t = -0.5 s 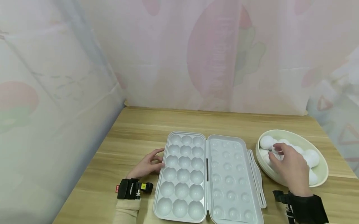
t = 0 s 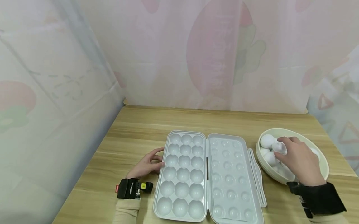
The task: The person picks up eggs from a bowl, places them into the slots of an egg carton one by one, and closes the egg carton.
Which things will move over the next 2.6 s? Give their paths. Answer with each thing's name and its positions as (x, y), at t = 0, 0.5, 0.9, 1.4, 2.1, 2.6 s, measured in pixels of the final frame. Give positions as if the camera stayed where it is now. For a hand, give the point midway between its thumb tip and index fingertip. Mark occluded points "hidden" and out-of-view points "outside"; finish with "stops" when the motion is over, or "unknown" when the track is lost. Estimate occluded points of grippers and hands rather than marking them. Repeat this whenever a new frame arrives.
white egg: (279, 147) (278, 148) (278, 147) (279, 146) (285, 136) (270, 126)
right hand: (270, 147) (268, 149) (271, 147) (273, 145) (277, 137) (264, 126)

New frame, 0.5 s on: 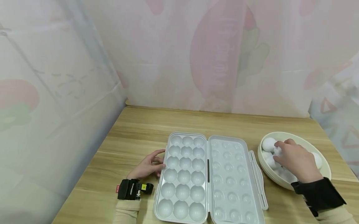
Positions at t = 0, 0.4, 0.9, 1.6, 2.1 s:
white egg: (279, 151) (279, 149) (281, 148) (286, 138) (271, 128)
right hand: (269, 151) (272, 149) (274, 147) (278, 139) (265, 128)

